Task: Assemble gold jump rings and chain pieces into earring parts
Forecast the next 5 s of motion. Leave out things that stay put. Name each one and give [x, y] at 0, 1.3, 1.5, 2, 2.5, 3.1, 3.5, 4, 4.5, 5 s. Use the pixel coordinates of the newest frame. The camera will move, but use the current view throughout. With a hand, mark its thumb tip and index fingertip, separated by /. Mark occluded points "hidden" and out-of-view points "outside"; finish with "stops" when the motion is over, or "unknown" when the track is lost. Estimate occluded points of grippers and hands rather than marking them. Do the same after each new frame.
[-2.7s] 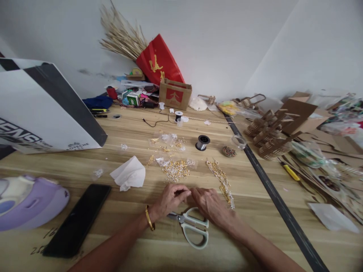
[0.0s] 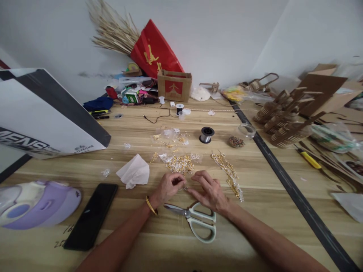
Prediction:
left hand: [186, 182]/[186, 185] [174, 190]/[175, 194] [174, 191]/[174, 194] [172, 189]/[173, 191] [171, 188]/[172, 191] [171, 187]/[173, 189] [177, 182]/[179, 185] [177, 181]/[177, 184] [175, 179]/[176, 182] [173, 184]/[175, 186]
right hand: [189, 190]/[190, 180] [189, 191]/[186, 194] [188, 191]/[186, 194] stops

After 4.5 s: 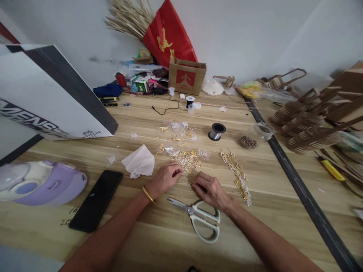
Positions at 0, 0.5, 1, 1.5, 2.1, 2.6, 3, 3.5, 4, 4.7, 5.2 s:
left hand: [180, 173]/[182, 177] [178, 179]/[180, 181] [176, 181]/[176, 185] [176, 181]/[177, 184] [176, 181]/[177, 184] [179, 179]/[180, 181] [181, 181]/[183, 181] stops
right hand: [194, 185]/[193, 188] [194, 184]/[193, 188] [194, 184]/[193, 188] [195, 185]/[193, 188] [194, 187]/[192, 189] [194, 187]/[193, 189] [194, 186]/[193, 189] [194, 186]/[193, 189] [194, 186]/[194, 189] [195, 186]/[193, 189] [188, 184]/[185, 185]

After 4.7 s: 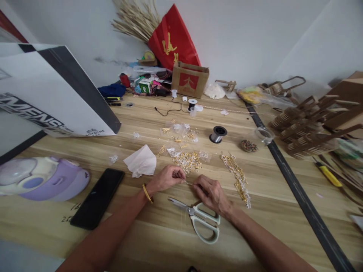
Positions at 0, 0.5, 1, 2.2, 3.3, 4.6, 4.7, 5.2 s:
right hand: [196, 187]/[194, 190] [189, 184]/[187, 185] [191, 185]/[189, 187] [189, 185]/[187, 186] [188, 185]/[186, 186] [188, 184]/[186, 185] [189, 185]/[187, 185] [188, 185]/[189, 184]

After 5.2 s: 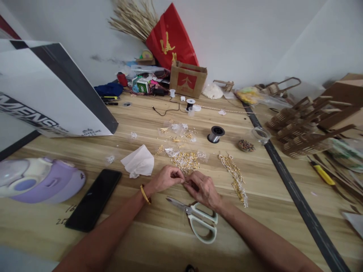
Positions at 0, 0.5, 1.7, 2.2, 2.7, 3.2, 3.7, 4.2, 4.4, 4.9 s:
left hand: [183, 181]/[183, 182] [183, 181]/[183, 182] [184, 182]/[183, 183] [184, 182]/[183, 183] [184, 181]/[183, 182] [184, 182]/[183, 182] [184, 182]/[184, 183] [183, 181]/[183, 181] [184, 177]/[183, 177] [180, 171]/[182, 171]

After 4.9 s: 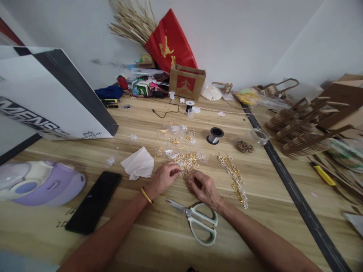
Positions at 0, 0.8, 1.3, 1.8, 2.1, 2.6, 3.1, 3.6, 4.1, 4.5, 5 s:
left hand: [179, 173]/[182, 173] [180, 175]/[181, 178] [184, 174]/[185, 176] [187, 174]/[187, 176] [187, 174]/[187, 176] [183, 172]/[183, 175] [184, 177]/[184, 181] [186, 178]/[186, 180] [189, 173]/[186, 172] [186, 174]/[186, 173] [186, 176]/[186, 174]
right hand: [190, 181]/[189, 184] [192, 176]/[193, 179] [193, 175]/[194, 178] [193, 175]/[194, 177] [193, 175]/[194, 177] [194, 174]/[194, 177] [194, 173]/[194, 177] [194, 174]/[194, 177] [192, 176]/[193, 179] [192, 177]/[193, 180] [193, 181]/[192, 183]

